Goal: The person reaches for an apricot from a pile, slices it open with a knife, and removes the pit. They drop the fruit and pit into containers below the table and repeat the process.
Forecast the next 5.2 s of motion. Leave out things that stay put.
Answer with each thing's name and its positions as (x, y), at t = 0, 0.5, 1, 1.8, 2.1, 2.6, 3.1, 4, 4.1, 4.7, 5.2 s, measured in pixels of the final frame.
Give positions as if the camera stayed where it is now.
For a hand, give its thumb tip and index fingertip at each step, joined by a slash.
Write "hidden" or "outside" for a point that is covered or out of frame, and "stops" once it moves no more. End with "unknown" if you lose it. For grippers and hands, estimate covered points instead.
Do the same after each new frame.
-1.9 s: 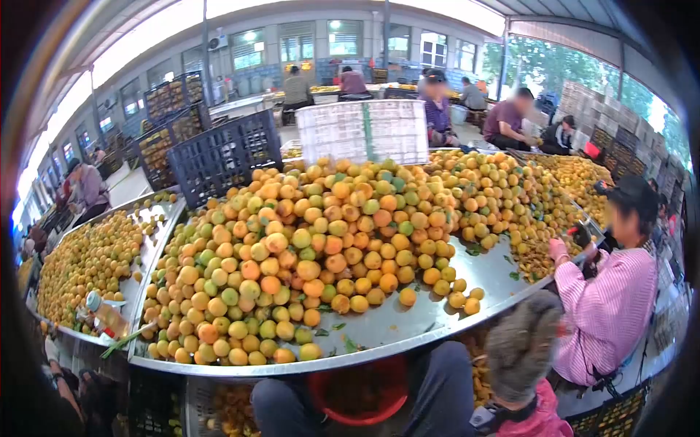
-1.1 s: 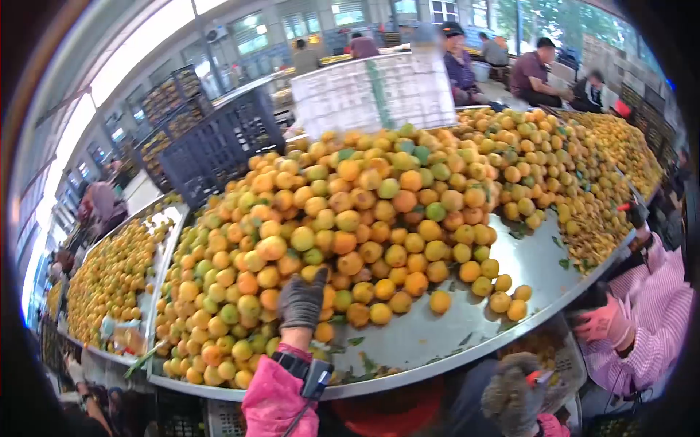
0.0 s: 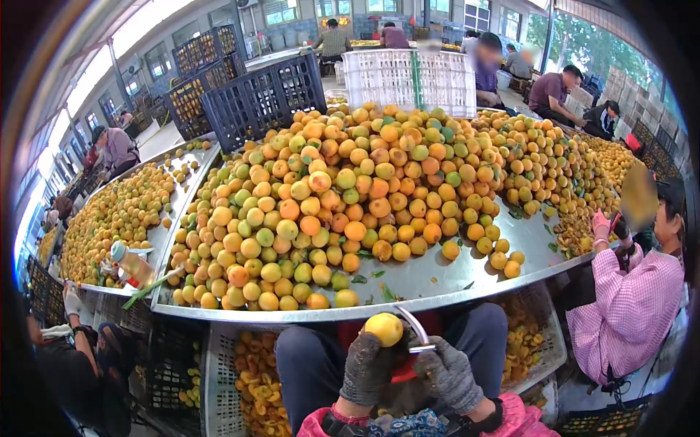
curved knife with red handle: (420, 339) (417, 351) (433, 351) (435, 340) (429, 337) (419, 332) (409, 328) hidden hidden hidden (423, 331)
yellow apricot: (383, 330) (397, 343) (412, 346) (420, 328) (426, 328) (419, 318) (403, 313) (399, 307) (399, 306) (412, 338) (408, 326)
left hand: (368, 336)/(390, 323) (392, 352)/(405, 333) (421, 361)/(414, 333) (419, 349)/(413, 308) (439, 339)/(428, 324) (434, 327)/(424, 320) (419, 323)/(413, 315) (412, 324)/(397, 306) (413, 322)/(400, 306) (401, 329)/(415, 342) (392, 312)/(404, 333)
right hand: (422, 353)/(416, 346) (418, 362)/(418, 345) (434, 365)/(435, 351) (433, 353)/(433, 330) (426, 356)/(432, 322) (424, 348)/(426, 314) (413, 340)/(410, 304) (405, 335)/(410, 297) (408, 333)/(412, 300) (410, 358)/(407, 334) (410, 335)/(409, 313)

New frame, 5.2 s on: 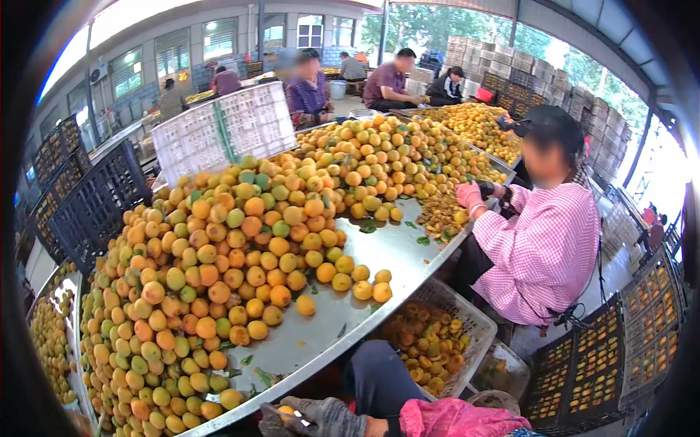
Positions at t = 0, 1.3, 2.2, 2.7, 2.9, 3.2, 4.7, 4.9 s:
curved knife with red handle: (300, 417) (222, 436) (247, 399) (263, 388) (279, 371) (280, 367) (309, 366) (316, 375)
yellow apricot: (287, 414) outside outside outside outside outside (301, 434) (306, 436)
left hand: (265, 406)/(291, 418) outside/(259, 433) outside/(285, 429) (280, 434)/(294, 424) (278, 430)/(293, 424) (305, 429)/(308, 423) (282, 428)/(297, 418) (287, 428)/(301, 418)
right hand: (287, 428)/(277, 405) outside (236, 414)/(231, 414) (260, 414)/(254, 412) (275, 383)/(265, 385) (278, 383)/(272, 390) (282, 383)/(279, 383) (289, 384)/(285, 388)

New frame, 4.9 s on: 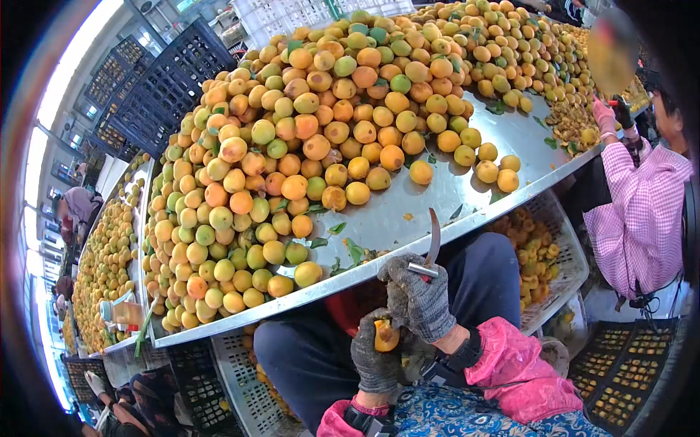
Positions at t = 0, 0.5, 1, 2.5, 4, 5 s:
curved knife with red handle: (429, 260) (390, 275) (339, 331) (373, 320) (390, 262) (417, 328)
yellow apricot: (385, 336) (392, 341) hidden (354, 322) hidden hidden
yellow-orange apricot: hidden hidden hidden hidden (303, 223) (382, 325)
left hand: (366, 322)/(386, 312) (381, 328)/(388, 313) (367, 334)/(376, 321) (334, 309)/(350, 304) (296, 224)/(303, 213) (388, 346)/(383, 294)
right hand: (391, 267)/(384, 272) (367, 290)/(363, 291) (345, 328)/(346, 322) (361, 334)/(358, 317) (389, 273)/(382, 269) (415, 333)/(401, 320)

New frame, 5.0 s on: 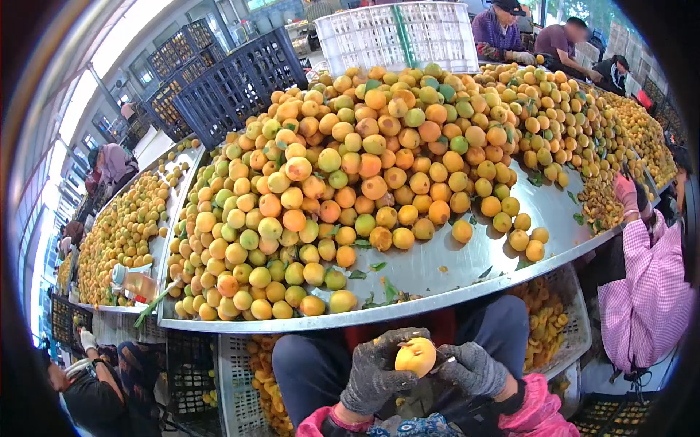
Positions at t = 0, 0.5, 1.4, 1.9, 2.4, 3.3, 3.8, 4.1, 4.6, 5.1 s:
curved knife with red handle: (440, 365) (427, 364) (406, 349) (416, 331) (337, 301) (326, 364) (412, 327) (397, 358) (392, 368) (427, 342)
yellow-orange apricot: (416, 357) (409, 363) (403, 345) (396, 350) (377, 375) (381, 359) (383, 350) (386, 355) (381, 357) (399, 363)
left hand: (420, 374)/(420, 332) (413, 379)/(419, 346) (420, 353)/(404, 331) (405, 358)/(405, 337) (357, 361)/(376, 355) (406, 369)/(404, 356) (361, 331)/(393, 337) (361, 339)/(393, 342) (362, 342)/(388, 346) (387, 357)/(395, 346)
right hand: (439, 369)/(427, 356) (431, 375)/(425, 348) (411, 370)/(414, 319) (413, 342)/(411, 321) (314, 323)/(316, 314) (334, 377)/(332, 368) (401, 339)/(400, 326) (394, 368)/(389, 348) (388, 373)/(381, 350) (404, 354)/(401, 347)

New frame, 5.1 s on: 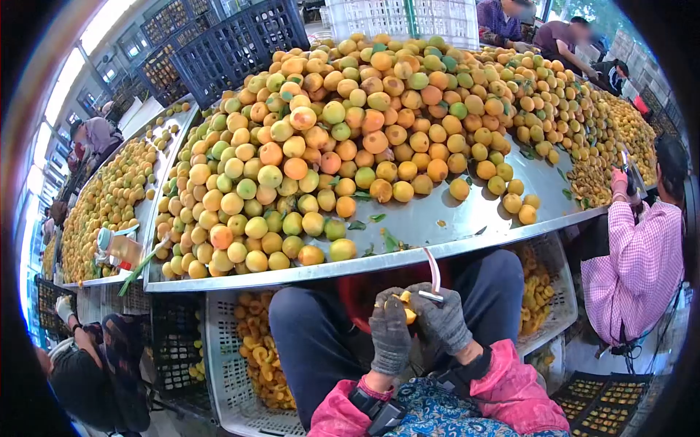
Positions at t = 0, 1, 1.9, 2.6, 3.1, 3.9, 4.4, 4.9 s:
curved knife with red handle: (434, 287) (427, 274) (430, 283) (440, 305) (429, 306) (429, 300) (428, 296) (417, 297)
orange apricot: hidden hidden (407, 277) (426, 288) (426, 311) (426, 289) (417, 291) (411, 294)
left hand: (395, 302)/(400, 293) (307, 173)/(281, 157) (412, 284)/(403, 264) (436, 299)/(417, 276) (416, 315)/(432, 289) (442, 304)/(425, 278) (430, 298)/(419, 281) (421, 305)/(405, 282)
right hand: (411, 299)/(407, 294) (419, 287)/(418, 281) (429, 297)/(426, 289) (435, 312)/(433, 301) (434, 325)/(429, 298) (430, 315)/(433, 271) (425, 311)/(420, 268) (419, 314)/(416, 273)

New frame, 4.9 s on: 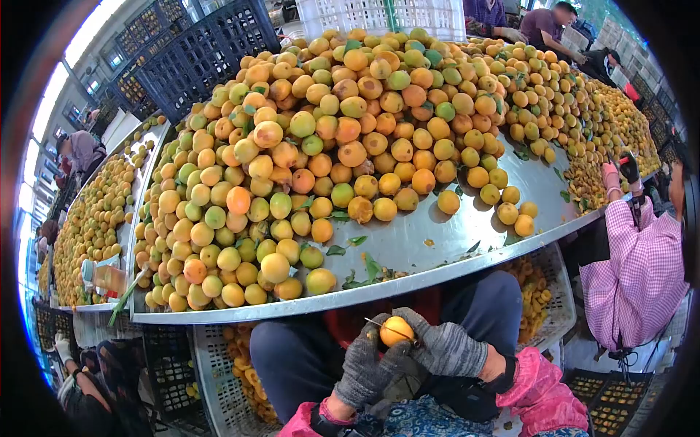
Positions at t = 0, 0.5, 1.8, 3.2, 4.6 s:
curved knife with red handle: (402, 335) (422, 341) (234, 346) (401, 297) (465, 273)
orange apricot: (396, 332) (397, 364) (327, 397) (372, 326) hidden
left hand: (407, 344)/(389, 318) (401, 367)/(406, 345) (311, 399)/(330, 372) (393, 337)/(374, 309) (397, 195)/(387, 174)
right hand: (405, 353)/(400, 308) (429, 359)/(412, 335) (225, 376)/(225, 346) (384, 315)/(386, 298) (453, 289)/(445, 286)

